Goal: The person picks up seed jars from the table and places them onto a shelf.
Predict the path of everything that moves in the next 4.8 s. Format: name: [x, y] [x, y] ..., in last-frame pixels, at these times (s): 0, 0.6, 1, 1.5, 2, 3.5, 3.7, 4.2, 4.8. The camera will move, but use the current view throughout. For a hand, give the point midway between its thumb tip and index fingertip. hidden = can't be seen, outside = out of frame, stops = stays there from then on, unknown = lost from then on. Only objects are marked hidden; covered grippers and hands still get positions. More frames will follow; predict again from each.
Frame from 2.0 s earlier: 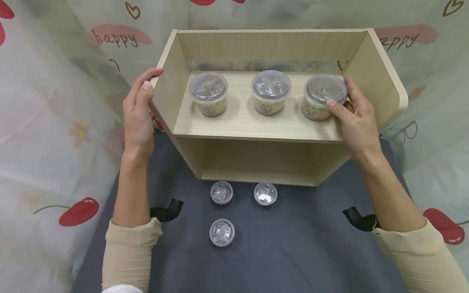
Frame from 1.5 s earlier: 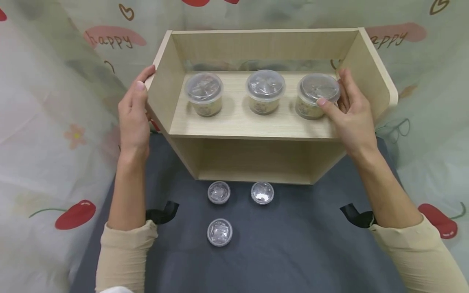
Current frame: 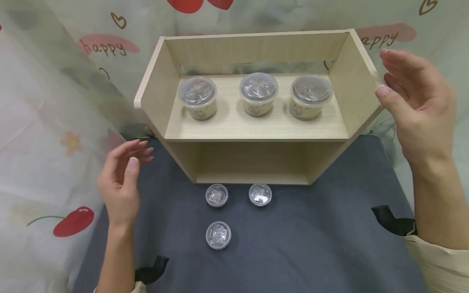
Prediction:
left hand: [141, 150] [168, 180] [183, 193] [200, 206] [213, 219] [225, 233] [225, 233] [230, 234] [231, 229]
right hand: [377, 76] [378, 79] [371, 81] stops

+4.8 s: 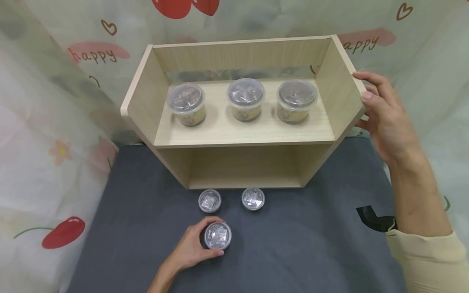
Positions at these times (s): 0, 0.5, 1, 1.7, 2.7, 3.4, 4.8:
clear lidded jar of dark seeds: [218, 236] [216, 227] [216, 208] [211, 184] [209, 174] stops
left hand: [223, 233] [223, 223] [220, 205] [213, 183] [209, 172] [207, 172] [202, 176]

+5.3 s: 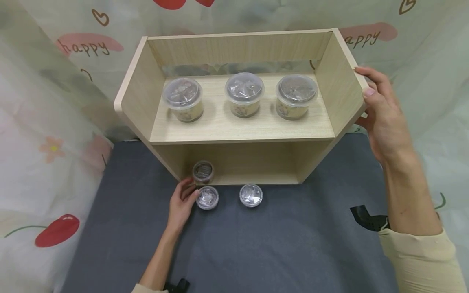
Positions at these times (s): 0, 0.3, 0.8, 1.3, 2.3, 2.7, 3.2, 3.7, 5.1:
clear lidded jar of dark seeds: [207, 198] [207, 198] [207, 198] [207, 199] [218, 195] [219, 191] [225, 183] [231, 174] [239, 169]
left hand: [196, 183] [198, 191] [205, 195] [207, 196] [218, 192] [220, 187] [225, 180] [231, 173] [239, 167]

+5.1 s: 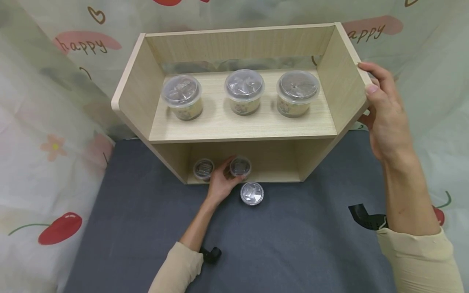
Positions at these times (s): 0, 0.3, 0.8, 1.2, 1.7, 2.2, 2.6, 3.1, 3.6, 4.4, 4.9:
left hand: [239, 166] [239, 167] [239, 166] [237, 167] [235, 169] [234, 175] [233, 183] [239, 189] [245, 191] [252, 191] [257, 192]

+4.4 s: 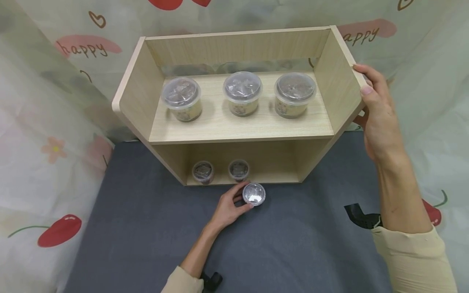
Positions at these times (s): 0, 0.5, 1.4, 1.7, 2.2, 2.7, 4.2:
clear lidded jar of dark seeds: [254, 194] [257, 195] [269, 188] [273, 184] [277, 178] [278, 171] [279, 169]
left hand: [251, 192] [257, 192] [268, 185] [274, 182] [276, 175] [277, 168] [277, 166]

